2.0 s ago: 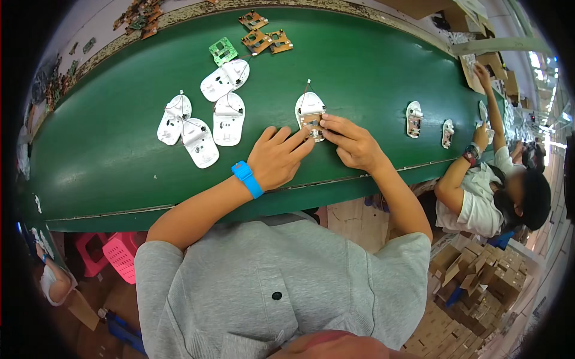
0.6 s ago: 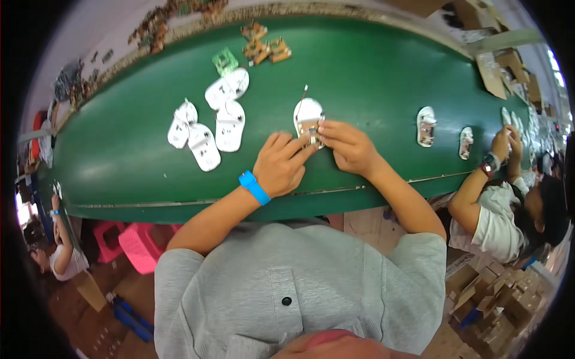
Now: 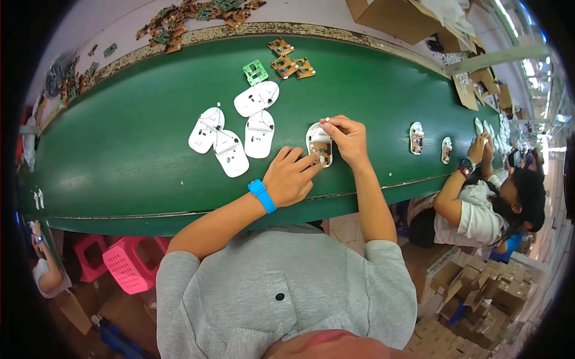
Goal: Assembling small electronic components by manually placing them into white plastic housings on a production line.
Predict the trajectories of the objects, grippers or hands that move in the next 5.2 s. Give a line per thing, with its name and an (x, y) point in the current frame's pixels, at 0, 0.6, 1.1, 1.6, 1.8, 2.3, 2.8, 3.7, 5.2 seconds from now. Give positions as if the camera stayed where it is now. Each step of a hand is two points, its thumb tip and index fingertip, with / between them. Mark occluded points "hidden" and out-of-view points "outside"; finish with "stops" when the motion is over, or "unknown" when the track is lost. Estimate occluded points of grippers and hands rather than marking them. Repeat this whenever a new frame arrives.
white mouse housing with circuit board: (319, 145) (314, 150) (311, 151) (310, 151) (311, 150) (306, 150) (325, 153) (336, 146) (336, 146)
white plastic mouse housing: (231, 153) (231, 153) (231, 153) (231, 153) (231, 153) (231, 153) (231, 153) (155, 164) (155, 164)
white plastic mouse housing: (206, 130) (206, 130) (206, 130) (206, 130) (206, 130) (206, 130) (204, 126) (140, 146) (140, 146)
left hand: (306, 177)/(321, 163) (309, 175)/(320, 163) (311, 175)/(322, 163) (313, 176)/(323, 164) (313, 176)/(324, 163) (313, 176)/(320, 165) (239, 153)/(237, 130) (196, 167)/(194, 154) (227, 179)/(228, 168)
right hand: (324, 127)/(321, 122) (326, 141)/(323, 135) (322, 145)/(315, 143) (325, 146)/(316, 134) (327, 149)/(319, 134) (323, 145)/(311, 128) (326, 141)/(332, 120) (260, 173)/(275, 150) (307, 73)/(318, 69)

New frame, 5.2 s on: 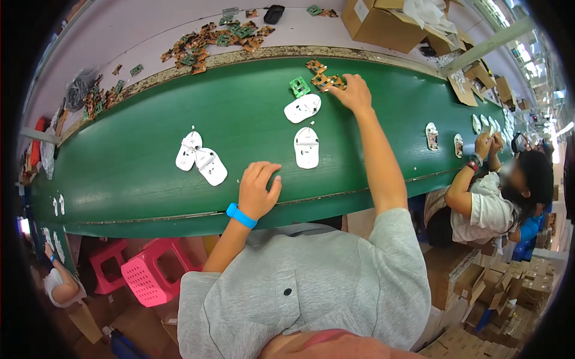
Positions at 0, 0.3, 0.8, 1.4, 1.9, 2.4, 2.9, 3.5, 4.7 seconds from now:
brown circuit board: (338, 83) (349, 112) (347, 113) (338, 128) (307, 151) stops
left hand: (274, 180)/(276, 170) (285, 176)/(288, 165) (281, 178)/(286, 167) (282, 180)/(285, 169) (282, 181)/(287, 169) (293, 178)/(301, 162) (296, 178)/(304, 161) (298, 180)/(306, 164) (303, 178)/(313, 160)
right hand: (332, 88)/(340, 84) (347, 115)/(349, 101) (347, 124)/(353, 115) (347, 145)/(344, 127) (321, 164)/(312, 149) (319, 164)/(308, 151) (317, 162)/(307, 151) (327, 166)/(317, 158) (315, 127)/(309, 124)

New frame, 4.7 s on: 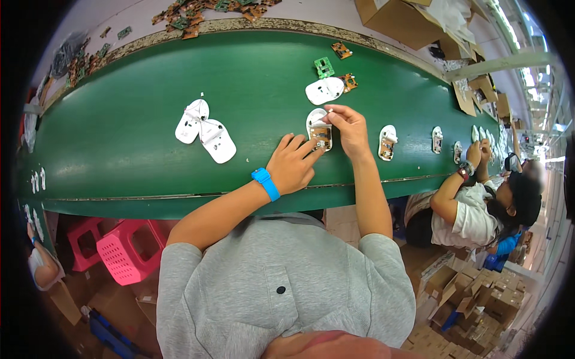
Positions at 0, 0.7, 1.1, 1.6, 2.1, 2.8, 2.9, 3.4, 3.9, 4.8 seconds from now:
right hand: (330, 114)/(324, 110) (320, 133)/(314, 124) (316, 131)/(310, 123) (317, 129)/(310, 122) (324, 132)/(315, 120) (323, 127)/(313, 114) (323, 127)/(313, 114) (324, 131)/(310, 115) (328, 133)/(317, 119) (332, 146)/(325, 141)

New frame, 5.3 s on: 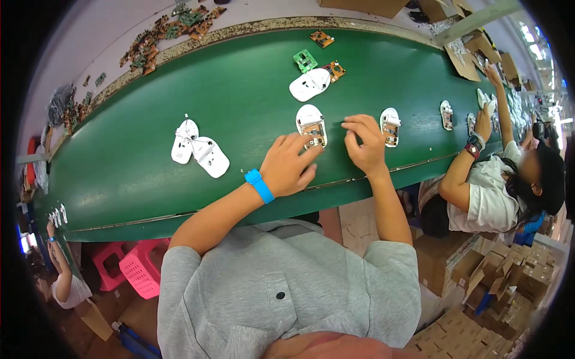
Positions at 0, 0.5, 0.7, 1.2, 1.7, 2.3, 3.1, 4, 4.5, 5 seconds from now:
white plastic mouse housing: (312, 127) (311, 122) (326, 129) (346, 137) (346, 139) (341, 139) stops
white plastic mouse housing: (310, 84) (313, 79) (310, 81) (276, 130) (271, 131) (269, 132) (266, 135) stops
brown circuit board: (314, 135) (313, 129) (329, 136) (349, 145) (348, 146) (343, 146) stops
brown circuit board: (333, 71) (333, 71) (333, 71) (333, 71) (333, 71) (333, 71) (333, 71) (330, 74) (324, 103) (272, 140)
left hand: (310, 160)/(318, 145) (305, 88)/(295, 72) (303, 91)/(294, 71) (274, 141)/(259, 131) (269, 147)/(257, 150) (266, 154)/(256, 159) (243, 170)/(241, 169) (243, 184)/(244, 182) (242, 191)/(242, 190) (245, 180)/(245, 179)
right hand: (348, 137)/(342, 129) (303, 138)/(331, 108) (320, 141)/(346, 113) (341, 147)/(361, 125) (341, 147)/(359, 127) (282, 139)/(277, 136) (285, 137)/(284, 132) (333, 86)/(336, 60) (332, 114)/(325, 89) (286, 152)/(276, 132)

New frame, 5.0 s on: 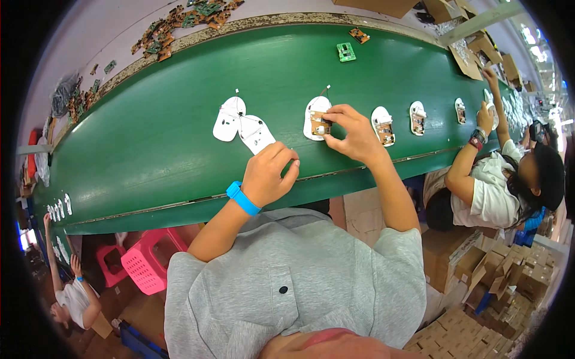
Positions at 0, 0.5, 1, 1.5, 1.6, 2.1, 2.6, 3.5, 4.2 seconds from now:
brown circuit board: (321, 124) (318, 127) (318, 126) (319, 126) (319, 125) (319, 126) (315, 129) (315, 129) (312, 134)
left hand: (292, 163)/(293, 161) (305, 149)/(308, 141) (307, 151)/(312, 138) (306, 151)/(312, 137) (306, 151)/(314, 134) (305, 155)/(316, 135) (307, 164)/(317, 142) (310, 165)/(318, 142) (312, 164)/(319, 141)
right hand: (329, 137)/(322, 118) (324, 138)/(320, 121) (324, 135)/(318, 123) (335, 141)/(324, 129) (339, 144)/(327, 132) (332, 142)/(327, 133) (336, 109)/(337, 103) (329, 108)/(326, 101) (320, 120)/(314, 116)

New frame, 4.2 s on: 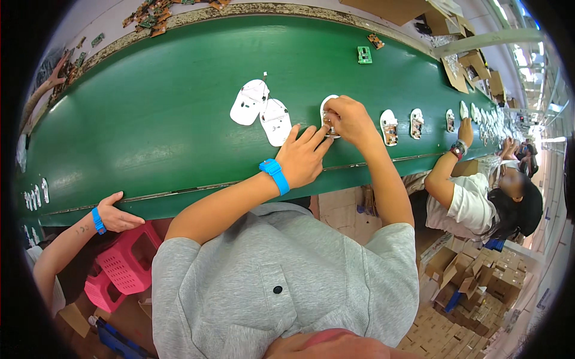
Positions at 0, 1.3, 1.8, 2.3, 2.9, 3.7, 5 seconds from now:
white plastic mouse housing: (329, 116) (328, 116) (329, 117) (357, 122) stops
white plastic mouse housing: (276, 122) (276, 122) (276, 122) (277, 117) (283, 120) (287, 120) (289, 118)
brown circuit board: (331, 128) hidden hidden (357, 129) stops
green-backed circuit board: (364, 55) (364, 55) (364, 55) (364, 55) (342, 76) (298, 120) (286, 130)
left hand: (319, 158)/(330, 136) (320, 156)/(330, 137) (319, 153)/(326, 132) (288, 132)/(272, 137) (287, 136)/(276, 140) (253, 138)/(245, 143) (277, 152)/(282, 144)
right hand: (331, 116)/(327, 111) (331, 118)/(320, 99) (334, 115)/(324, 98) (368, 98)/(372, 85) (344, 75)/(343, 64) (309, 129)/(305, 107) (299, 137)/(291, 123)

